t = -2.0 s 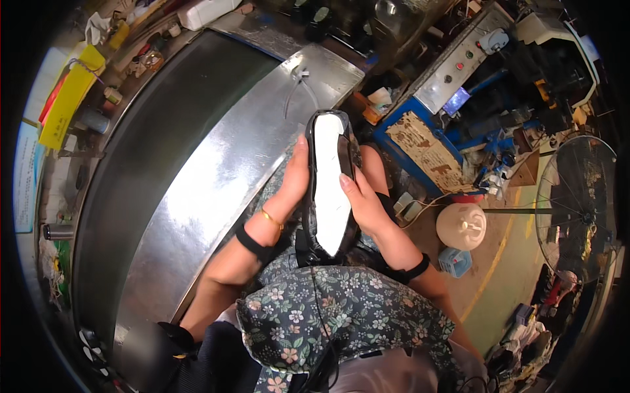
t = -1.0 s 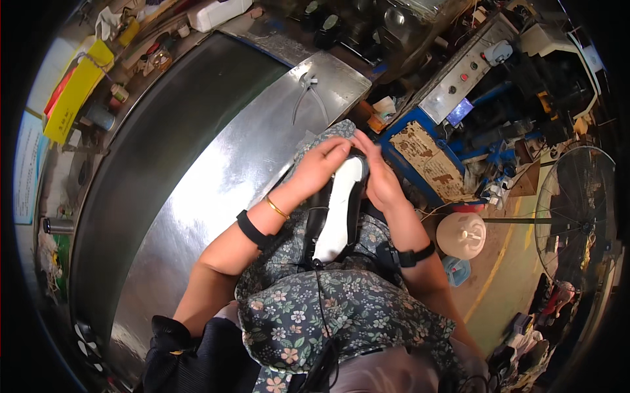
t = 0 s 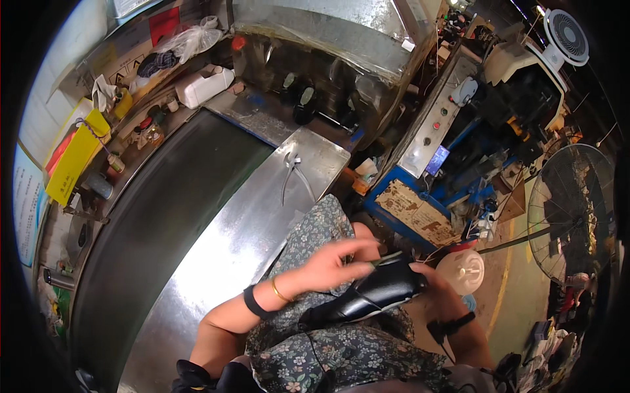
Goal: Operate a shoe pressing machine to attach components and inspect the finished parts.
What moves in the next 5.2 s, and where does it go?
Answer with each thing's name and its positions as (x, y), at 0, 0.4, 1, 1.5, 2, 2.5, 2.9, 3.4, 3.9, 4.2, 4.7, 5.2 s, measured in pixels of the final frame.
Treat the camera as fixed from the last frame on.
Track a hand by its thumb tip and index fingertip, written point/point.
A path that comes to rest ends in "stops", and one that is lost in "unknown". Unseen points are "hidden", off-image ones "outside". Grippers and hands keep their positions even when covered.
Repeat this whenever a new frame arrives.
black leather shoe with white bottom: (369, 293) (364, 239) (323, 113) stops
black leather shoe with white bottom: hidden (123, 294) (123, 294) (123, 294) (122, 290) (196, 257) (323, 284) (320, 278) (326, 281) (324, 279) (328, 274) (311, 267)
left hand: (362, 267)/(370, 241) (277, 207)/(270, 191) (282, 209)/(274, 193) (282, 208)/(277, 192) (129, 289)/(116, 295) (187, 289)/(183, 268) (318, 275)/(312, 225) (321, 251)/(315, 216) (322, 249)/(315, 219) (323, 245)/(316, 222) (318, 235)/(320, 213) (301, 232)/(299, 229)
right hand: (415, 266)/(395, 266) (424, 237)/(405, 230) (313, 120)/(334, 107) (345, 187)/(345, 178) (389, 261)/(388, 257) (330, 230)/(329, 209) (326, 247)/(327, 225) (327, 236)/(326, 221) (350, 250)/(335, 249) (334, 257)/(340, 246) (336, 270)/(342, 247) (320, 263)/(335, 239)

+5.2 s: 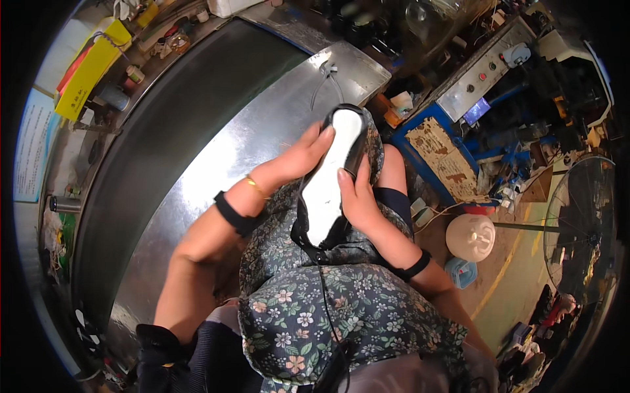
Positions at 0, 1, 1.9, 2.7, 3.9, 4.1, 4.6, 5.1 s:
black leather shoe with white bottom: (333, 177) (342, 193) (386, 233) (317, 25) (310, 6) stops
left hand: (330, 133)/(326, 133) (360, 138)/(368, 129) (394, 213)/(409, 191) (295, 120)/(296, 104) (295, 114)/(296, 100) (292, 113)/(294, 99) (322, 108)/(321, 89) (355, 107)/(364, 81)
right hand: (344, 174)/(363, 154) (364, 134)/(355, 128) (436, 221)/(416, 209) (324, 25)/(336, 10) (430, 231)/(428, 229) (440, 243)/(438, 238) (387, 198)/(390, 195) (355, 228)/(355, 226)

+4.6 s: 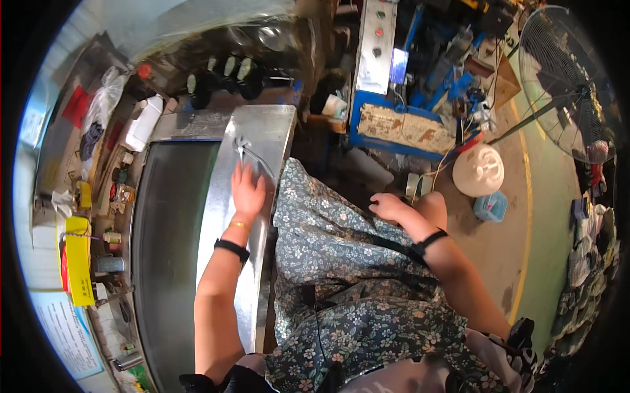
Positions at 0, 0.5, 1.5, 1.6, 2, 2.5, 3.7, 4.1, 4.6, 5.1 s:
black rectangular pad: hidden (355, 208) (349, 215) (346, 214) (333, 205) (333, 200) hidden hidden hidden hidden
left hand: (260, 180)/(248, 165) (286, 157)/(277, 130) (278, 161)/(265, 137) (278, 161)/(265, 137) (273, 166)/(260, 140) (274, 166)/(262, 140) (289, 153)/(278, 130) (292, 152)/(279, 127) (286, 162)/(275, 141) (279, 159)/(275, 146)
right hand: (371, 208)/(373, 203) (367, 244)/(367, 242) (369, 207)/(366, 218) (363, 206)/(361, 216) (342, 211)/(344, 209) (338, 204)/(343, 203) (460, 131)/(470, 136) (458, 129)/(462, 136) (463, 147)/(466, 152) (460, 149)/(462, 156)

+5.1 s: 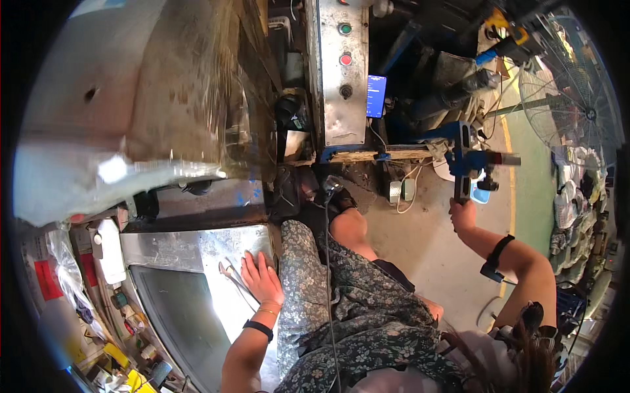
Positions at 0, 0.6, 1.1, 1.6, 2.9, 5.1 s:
black leather shoe with white bottom: hidden outside outside (226, 390) (334, 361) (325, 340)
left hand: (271, 268)/(260, 253) (305, 309)/(297, 294) (232, 390)/(228, 392) (225, 384)/(230, 378) (318, 314)/(297, 293) (306, 297)/(308, 278)
right hand: (452, 199)/(453, 206) (445, 151)/(447, 159) (441, 161)/(448, 156) (378, 236)/(381, 217) (349, 293)/(337, 292) (311, 297)/(301, 291)

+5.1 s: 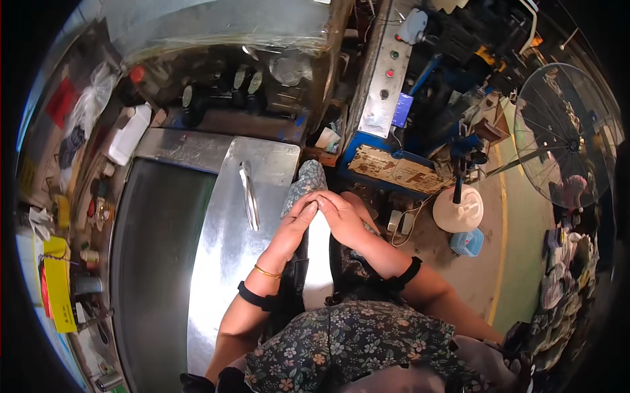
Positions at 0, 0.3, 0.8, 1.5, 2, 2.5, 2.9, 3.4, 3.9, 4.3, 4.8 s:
black leather shoe with white bottom: (318, 255) (317, 255) (354, 273) (220, 118) (203, 111) stops
left hand: (314, 205)/(320, 195) (315, 204)/(318, 193) (330, 250)/(335, 228) (240, 215)/(234, 202) (241, 213)/(234, 200) (237, 211)/(231, 198) (238, 211)/(231, 198) (235, 214)/(229, 200) (232, 213)/(226, 199) stops
right hand: (320, 201)/(311, 198) (320, 210)/(311, 193) (404, 251)/(382, 244) (220, 129)/(224, 118) (364, 250)/(360, 242) unknown

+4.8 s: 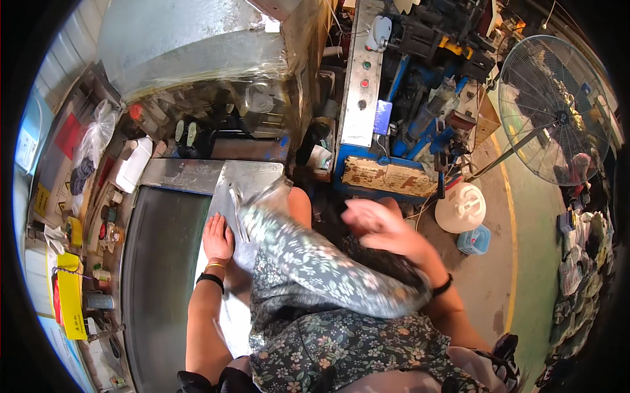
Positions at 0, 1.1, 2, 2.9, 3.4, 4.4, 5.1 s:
left hand: (227, 230)/(222, 218) (228, 227)/(223, 216) (277, 254)/(269, 240) (287, 256)/(279, 245) (262, 277)/(261, 272) (270, 297)/(270, 293) (275, 266)/(272, 266)
right hand: (364, 259)/(355, 221) (340, 283)/(341, 276) (314, 236)/(321, 237) (321, 237)/(317, 239) (312, 288)/(306, 286) (292, 293)/(296, 285) (299, 259)/(305, 254)

